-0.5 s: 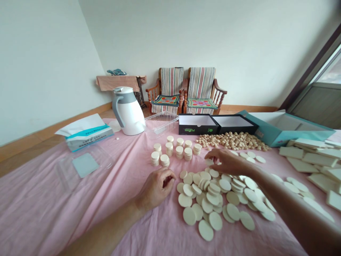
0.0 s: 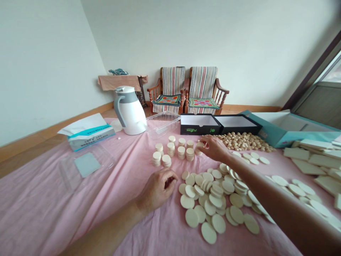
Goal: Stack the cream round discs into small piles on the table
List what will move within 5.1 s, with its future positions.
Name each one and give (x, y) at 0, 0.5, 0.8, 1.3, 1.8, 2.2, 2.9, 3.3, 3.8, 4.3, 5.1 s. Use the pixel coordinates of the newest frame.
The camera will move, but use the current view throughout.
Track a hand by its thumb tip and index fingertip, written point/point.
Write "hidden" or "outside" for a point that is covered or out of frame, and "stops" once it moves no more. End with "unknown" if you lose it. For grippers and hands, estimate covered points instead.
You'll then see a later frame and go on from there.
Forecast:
cream round disc: (185, 175) (185, 175) (185, 175) (185, 175) (185, 175) (185, 175) (185, 175) (186, 174) (182, 170) (179, 165) hidden
left hand: (174, 181)/(179, 183) (174, 181)/(179, 182) (174, 181)/(179, 183) (175, 180)/(179, 181) (178, 179)/(180, 179) (175, 180)/(179, 180) (181, 182)/(182, 175) (191, 179)/(189, 176) (179, 171)/(186, 163) (181, 172)/(183, 171) (190, 186)/(196, 178)
right hand: (200, 146)/(201, 146) (195, 151)/(195, 148) (197, 151)/(195, 152) (215, 166)/(212, 162) (221, 161)/(211, 159) (213, 156)/(206, 156) (231, 170)/(225, 169) (231, 173)/(225, 173) (232, 174)/(225, 173) (231, 175)/(225, 174) (230, 178)/(223, 177)

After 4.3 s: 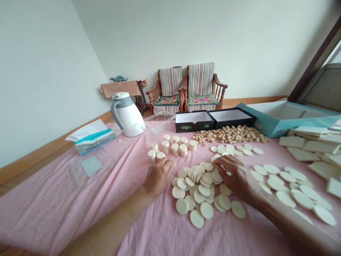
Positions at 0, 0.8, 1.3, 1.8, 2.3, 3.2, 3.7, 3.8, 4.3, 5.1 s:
cream round disc: (182, 174) (180, 174) (172, 163) (173, 162) hidden hidden hidden hidden hidden hidden
cream round disc: hidden hidden (183, 174) (183, 174) (183, 174) (183, 174) (171, 161) stops
left hand: (173, 167)/(176, 166) (181, 179)/(186, 172) (170, 166)/(177, 158) (172, 166)/(178, 162) (182, 178)/(184, 171) (185, 178)/(187, 172) (169, 164)/(178, 156) (170, 164)/(178, 157) (172, 165)/(179, 160) (165, 177)/(170, 179)
right hand: (219, 167)/(214, 166) (217, 169)/(212, 169) (217, 170)/(212, 170) (217, 171)/(211, 171) (217, 170)/(211, 171) (216, 171)/(211, 172) (216, 171)/(211, 172) (216, 171)/(210, 172) (216, 171)/(210, 172) (200, 171)/(194, 170)

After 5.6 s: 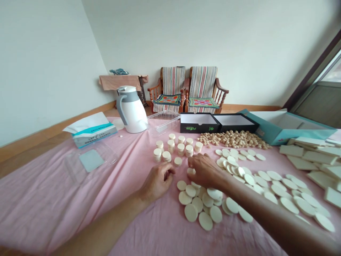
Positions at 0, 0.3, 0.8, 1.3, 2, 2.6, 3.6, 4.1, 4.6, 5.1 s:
cream round disc: (191, 171) (182, 160) (178, 159) (178, 159) (178, 159) hidden hidden hidden hidden hidden
cream round disc: (182, 185) (182, 185) (182, 185) (183, 185) (185, 177) (180, 158) stops
cream round disc: hidden hidden hidden hidden hidden hidden hidden hidden (195, 168) (167, 153)
left hand: (169, 175)/(175, 175) (168, 174)/(174, 174) (168, 174)/(173, 174) (168, 173)/(174, 173) (168, 173)/(174, 172) (168, 174)/(173, 174) (167, 173)/(173, 174) (168, 173)/(173, 174) (165, 175)/(169, 178) (149, 161)/(154, 164)
right hand: (192, 171)/(192, 169) (187, 165)/(179, 158) (186, 161)/(179, 157) (186, 189)/(177, 186) (193, 178)/(184, 177) (180, 159)/(181, 157) (184, 160)/(185, 156) (184, 155)/(187, 155) (195, 166)/(196, 165) (170, 157)/(164, 149)

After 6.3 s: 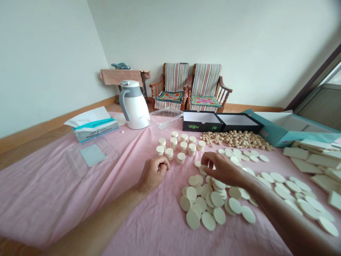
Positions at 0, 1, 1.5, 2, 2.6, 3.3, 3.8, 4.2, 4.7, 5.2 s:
cream round disc: (199, 179) (199, 179) (199, 179) (201, 180) (199, 178) (181, 154) stops
cream round disc: (198, 164) (198, 164) (198, 164) (198, 164) (198, 164) (198, 164) (198, 164) (198, 163) (203, 156) (201, 155)
right hand: (206, 168)/(204, 168) (209, 176)/(201, 173) (210, 179)/(195, 181) (212, 183)/(195, 181) (207, 181)/(196, 179) (188, 157)/(180, 156) (202, 161)/(195, 160) (201, 166)/(198, 164) (204, 155)/(206, 156) (209, 154)/(211, 156)

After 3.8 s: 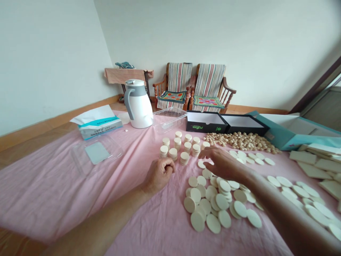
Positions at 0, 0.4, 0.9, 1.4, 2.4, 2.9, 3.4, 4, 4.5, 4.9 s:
cream round disc: (202, 164) (203, 164) (207, 157) (205, 156) hidden hidden hidden hidden hidden hidden
cream round disc: hidden hidden hidden (215, 164) (207, 155) (205, 155) (205, 155) (205, 155) hidden hidden
cream round disc: hidden hidden hidden hidden hidden (215, 171) (215, 171) (218, 169) (208, 152) (205, 153)
right hand: (207, 162)/(199, 161) (205, 167)/(202, 165) (209, 156)/(211, 157) (213, 155)/(215, 157) (207, 156)/(209, 155) (219, 165)/(215, 162) (224, 173)/(212, 169) (221, 168)/(217, 167) (210, 152)/(211, 153) (210, 152)/(210, 153)

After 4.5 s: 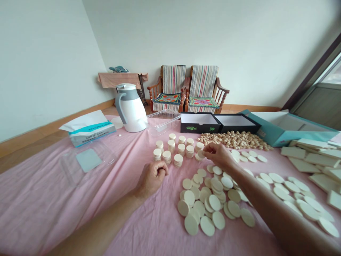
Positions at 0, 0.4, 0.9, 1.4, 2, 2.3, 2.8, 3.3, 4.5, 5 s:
cream round disc: hidden hidden (217, 169) (213, 163) (198, 155) (198, 154) (198, 154) (198, 154) hidden hidden
right hand: (204, 153)/(205, 154) (204, 153)/(204, 154) (222, 169)/(219, 167) (216, 165)/(213, 163) (207, 157)/(197, 153) (201, 158)/(197, 153) (201, 161)/(198, 160) (206, 155)/(200, 153) (203, 159)/(202, 154) (217, 168)/(209, 164)

